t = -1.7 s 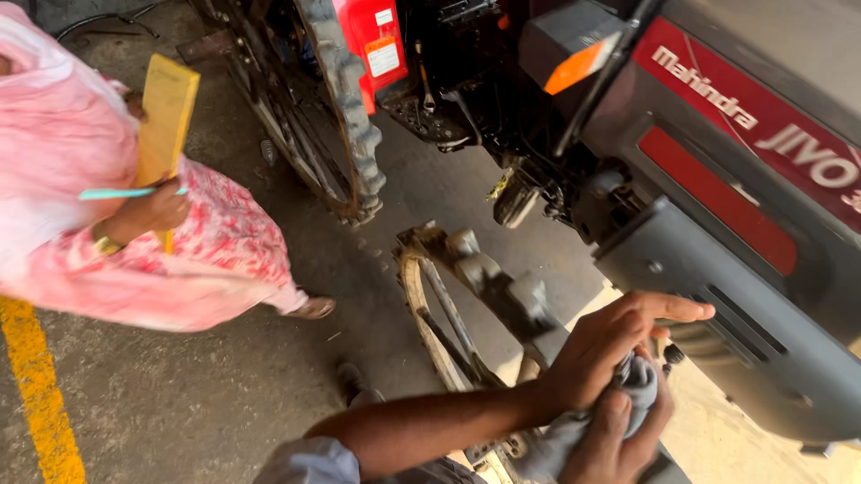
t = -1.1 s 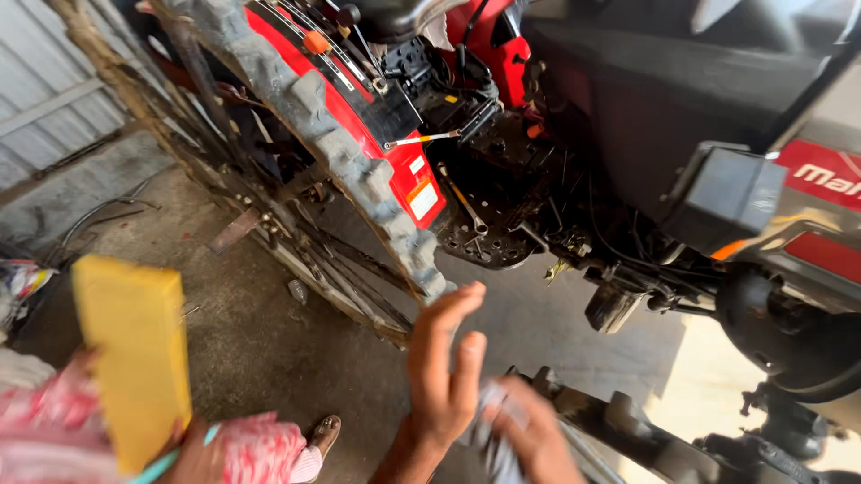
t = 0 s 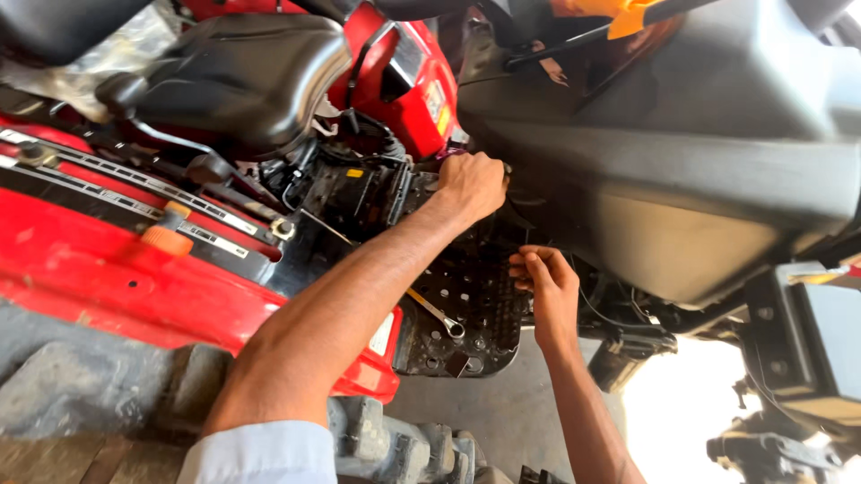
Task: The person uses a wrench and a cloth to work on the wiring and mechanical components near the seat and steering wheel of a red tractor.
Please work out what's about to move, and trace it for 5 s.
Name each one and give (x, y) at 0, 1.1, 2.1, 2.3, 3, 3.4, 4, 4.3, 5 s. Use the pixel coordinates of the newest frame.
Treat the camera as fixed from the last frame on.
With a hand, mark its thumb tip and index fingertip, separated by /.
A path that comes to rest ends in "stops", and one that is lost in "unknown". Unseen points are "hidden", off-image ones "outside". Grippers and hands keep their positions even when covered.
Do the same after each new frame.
grey cloth rag: hidden hidden (620, 161) (608, 139) (566, 173) (746, 156) (812, 116) (794, 70) (707, 60)
left hand: (506, 179)/(491, 182) (549, 195)/(524, 205) (574, 100)/(587, 79) (576, 108)/(580, 77) (501, 159)/(511, 120) (572, 33)/outside outside outside outside
right hand: (532, 252)/(521, 248) (558, 222)/(547, 217) (560, 165)/(557, 150) (558, 171)/(556, 155) (578, 160)/(572, 130) (746, 96)/(751, 81) (798, 74)/(820, 51) (781, 63)/(808, 30) (686, 64)/(692, 58)

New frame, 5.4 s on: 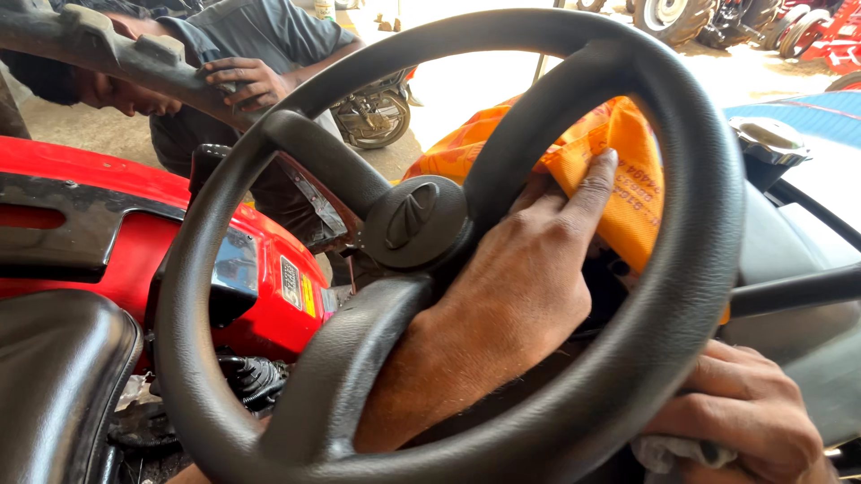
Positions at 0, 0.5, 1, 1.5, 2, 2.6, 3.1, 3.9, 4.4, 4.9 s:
grey cloth rag: (677, 452) (645, 384) (655, 385) (663, 397) (650, 393) (628, 359) (622, 466) outside outside outside
left hand: (570, 259)/(602, 148) (535, 260)/(565, 160) (521, 251)/(550, 151) (494, 248)/(521, 141) (484, 248)/(512, 143) (518, 256)/(523, 144) (511, 371)/(511, 340) outside outside (242, 385)/(238, 368)
right hand: (672, 461)/(641, 421) (643, 378)/(633, 337) (659, 393)/(633, 332) (673, 395)/(633, 316) (656, 384)/(626, 312) (648, 354)/(626, 314) (658, 434)/(610, 339) outside outside outside

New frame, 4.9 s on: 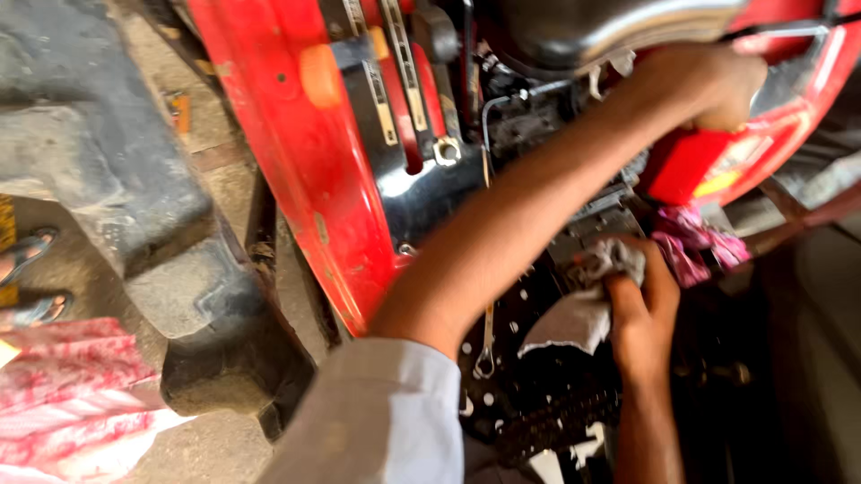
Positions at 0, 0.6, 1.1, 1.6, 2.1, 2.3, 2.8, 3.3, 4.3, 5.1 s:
grey cloth rag: (583, 296) (542, 269) (440, 330) (429, 320) (430, 325) (433, 323) (447, 346) (462, 372) stops
ring wrench with yellow band: (462, 282) (462, 282) (462, 282) (475, 273) (476, 242) (476, 229) (386, 229) (482, 256) (487, 257) (492, 230)
left hand: (719, 119)/(719, 112) (562, 241)/(555, 206) (414, 302)/(414, 287) (406, 272)/(422, 293) (406, 269)/(424, 278) (407, 267)/(422, 273) (483, 299)/(474, 288) (399, 275)/(336, 269) (412, 262)/(339, 259) (412, 251)/(343, 249)
right hand: (615, 274)/(606, 248) (561, 247)/(563, 213) (477, 275)/(459, 278) (514, 275)/(502, 271) (508, 218)/(495, 204) (466, 239)/(464, 217) (389, 246)/(373, 232) (480, 262)/(487, 253) (479, 263)/(475, 253) (478, 231)/(474, 225)

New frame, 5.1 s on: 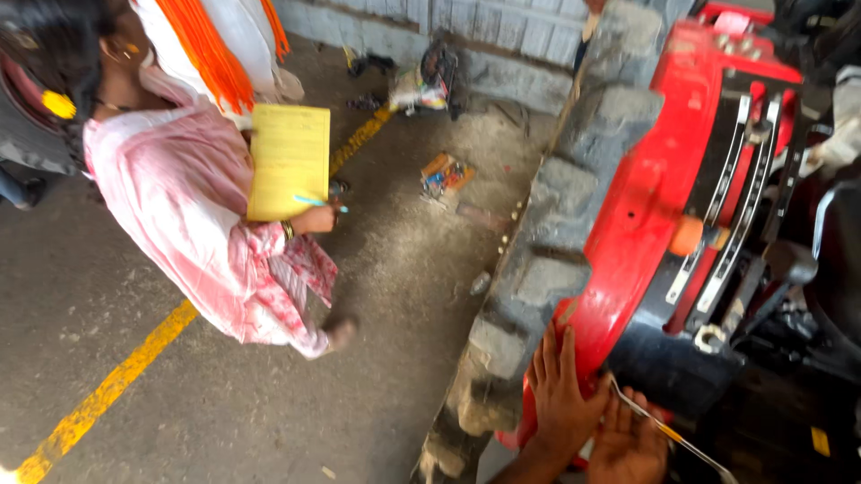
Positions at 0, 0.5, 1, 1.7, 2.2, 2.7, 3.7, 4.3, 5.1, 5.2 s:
ring wrench with yellow band: (669, 432) (606, 349) (654, 448) (693, 387) (683, 436) (707, 397) (694, 400) (662, 425) (668, 405) (659, 422)
left hand: (607, 376)/(566, 325) (603, 388)/(569, 340) (607, 389)/(567, 336) (614, 388)/(571, 338) (616, 386)/(577, 331) (623, 385)/(583, 331) (609, 379)/(570, 330) (594, 383)/(557, 330) stops
right hand: (658, 419)/(658, 411) (615, 369)/(604, 363) (643, 438)/(640, 427) (663, 393)/(661, 381) (674, 424)/(660, 408) (691, 395)/(690, 389) (678, 400)/(662, 380) (651, 418)/(650, 407) (651, 401)/(648, 390) (649, 418)/(647, 408)

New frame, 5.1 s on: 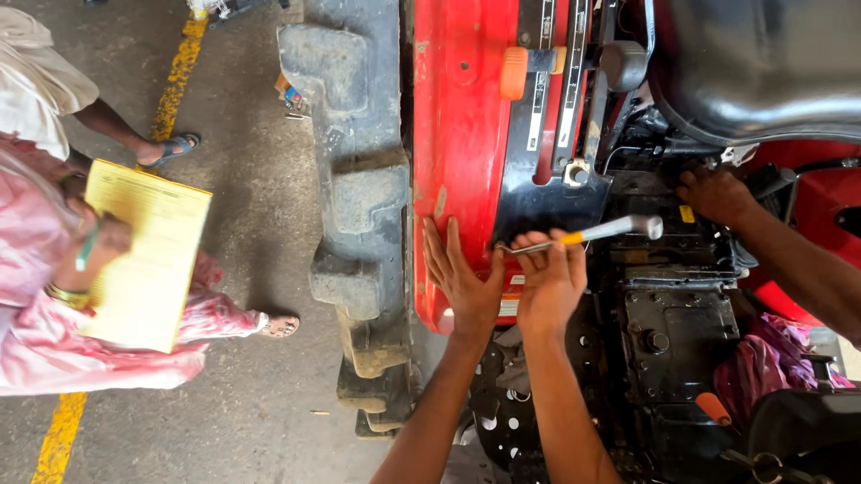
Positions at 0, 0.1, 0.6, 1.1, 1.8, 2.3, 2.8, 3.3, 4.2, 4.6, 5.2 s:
ring wrench with yellow band: (572, 238) (570, 255) (500, 196) (568, 260) (551, 217) (528, 183) (592, 236) (582, 238) (588, 243) (587, 234) (542, 191)
left hand: (498, 251)/(448, 219) (499, 251)/(448, 220) (495, 248)/(446, 218) (496, 252)/(445, 221) (502, 251)/(453, 222) (513, 235)/(466, 207) (516, 240)/(463, 212) (510, 248)/(463, 219) (510, 241)/(463, 212) (510, 238)/(461, 209) (512, 247)/(460, 214)
right hand: (557, 242)/(552, 232) (561, 255)/(557, 247) (505, 210)/(491, 201) (559, 262)/(556, 253) (547, 231)/(533, 222) (528, 199)/(514, 197) (585, 232)/(579, 226) (573, 246)/(570, 237) (581, 244)/(576, 232) (580, 236)/(576, 225) (540, 208)/(527, 197)

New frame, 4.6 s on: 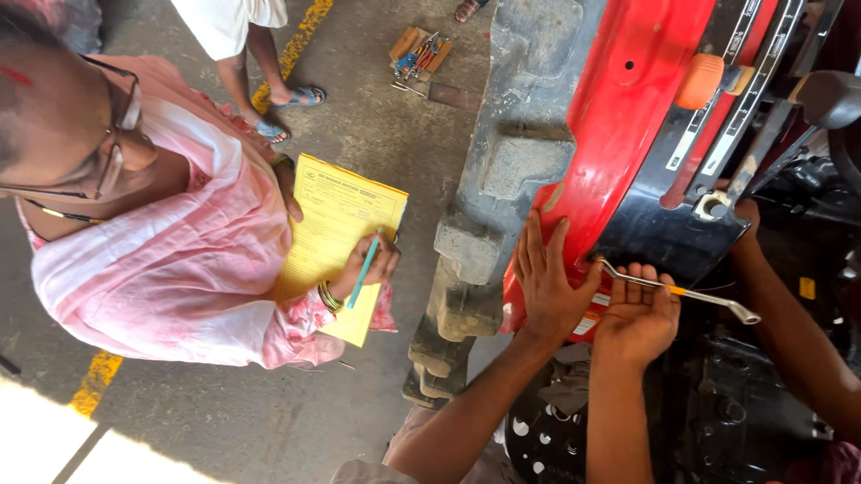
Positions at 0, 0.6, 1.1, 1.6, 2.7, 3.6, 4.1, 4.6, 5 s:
ring wrench with yellow band: (675, 289) (652, 228) (673, 250) (662, 303) (646, 243) (755, 321) (735, 311) (668, 299) (640, 287)
left hand: (598, 263)/(562, 218) (596, 272)/(559, 222) (592, 267)/(558, 223) (588, 273)/(558, 228) (589, 275)/(559, 231) (586, 277)/(574, 269) (586, 279)/(579, 262) (586, 279)/(578, 271) (587, 278)/(580, 269)
right hand: (666, 288)/(667, 276) (644, 243)/(633, 228) (656, 256)/(651, 241) (658, 298)/(653, 286) (640, 257)/(627, 243) (766, 328)/(764, 298) (738, 311)/(726, 302) (665, 295)/(652, 297) (637, 289)/(628, 296)

